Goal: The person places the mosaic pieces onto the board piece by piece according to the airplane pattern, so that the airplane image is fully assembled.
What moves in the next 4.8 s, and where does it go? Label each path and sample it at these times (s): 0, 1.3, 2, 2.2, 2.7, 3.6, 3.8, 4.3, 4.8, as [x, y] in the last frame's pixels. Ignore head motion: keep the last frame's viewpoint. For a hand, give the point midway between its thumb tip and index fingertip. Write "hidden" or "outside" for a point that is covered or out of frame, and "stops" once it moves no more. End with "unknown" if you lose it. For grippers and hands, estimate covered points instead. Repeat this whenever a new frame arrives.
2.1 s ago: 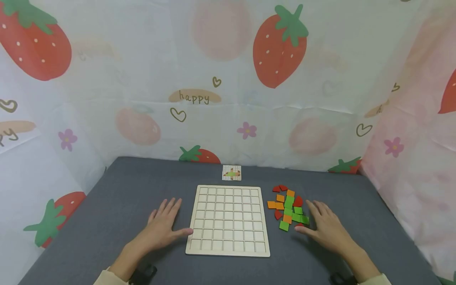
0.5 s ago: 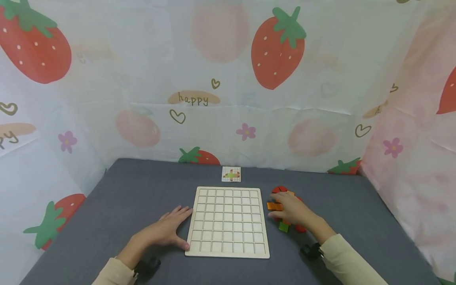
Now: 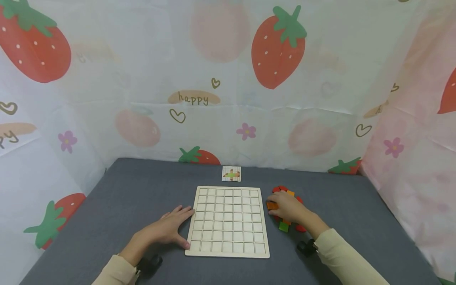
orange square tile: [271, 206] [266, 209] [257, 215] stops
right hand: [262, 203] [258, 206] [250, 212] [249, 212] [249, 213] [271, 193] [280, 190] [288, 194] [290, 196]

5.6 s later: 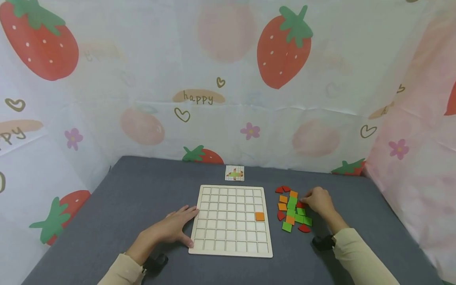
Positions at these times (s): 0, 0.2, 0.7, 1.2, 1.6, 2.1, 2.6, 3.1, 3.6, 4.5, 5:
red quarter-circle tile: [304, 199] [304, 199] [306, 197] [305, 195] [297, 194] [291, 193] [283, 195] [272, 200] [263, 204] [258, 206] [259, 206]
right hand: [295, 197] [294, 198] [294, 199] [291, 195] [285, 193] [280, 192] [272, 194] [262, 198] [255, 201] [249, 203] [250, 204]

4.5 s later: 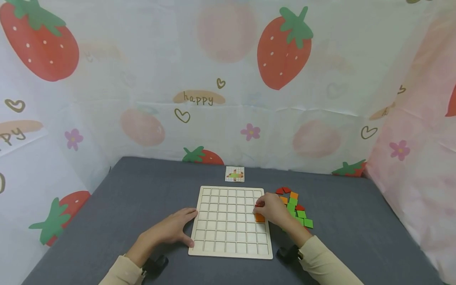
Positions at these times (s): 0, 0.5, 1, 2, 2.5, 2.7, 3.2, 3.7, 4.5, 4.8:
red quarter-circle tile: [300, 208] [300, 208] [300, 208] [300, 208] [299, 206] [299, 206] [300, 205] [300, 203] [298, 199] [296, 197]
right hand: [249, 204] [250, 205] [262, 198] [288, 202] [288, 203] [289, 203] [289, 203] [289, 201] [285, 197] [283, 196]

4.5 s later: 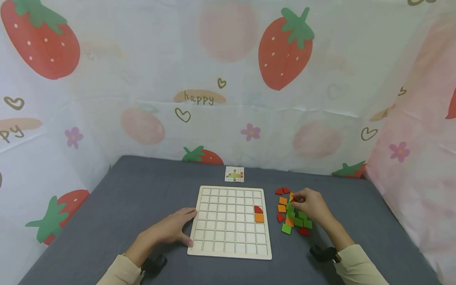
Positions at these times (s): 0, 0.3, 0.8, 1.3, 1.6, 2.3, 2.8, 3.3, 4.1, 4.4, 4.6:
red quarter-circle tile: [298, 199] [296, 198] [289, 201] [280, 206] [275, 210] [262, 223] [260, 226] stops
right hand: [285, 197] [283, 197] [277, 198] [269, 203] [265, 206] [253, 220] [252, 223] [252, 223] [272, 211] [283, 204] [285, 199]

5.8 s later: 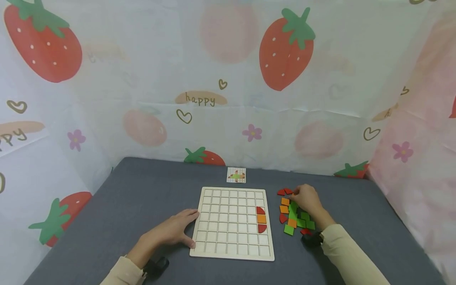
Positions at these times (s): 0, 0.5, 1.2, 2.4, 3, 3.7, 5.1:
orange square tile: [296, 195] [297, 194] [299, 194] [288, 195] [277, 197] [267, 204] [253, 214]
right hand: [284, 194] [286, 193] [286, 193] [277, 192] [268, 193] [257, 200] [243, 213]

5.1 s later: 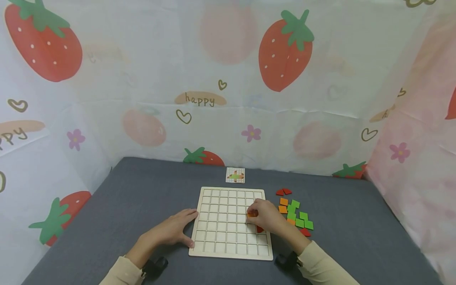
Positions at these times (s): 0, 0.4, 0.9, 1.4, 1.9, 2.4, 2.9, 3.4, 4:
right hand: [242, 213] [242, 213] [248, 205] [265, 196] [273, 197] stops

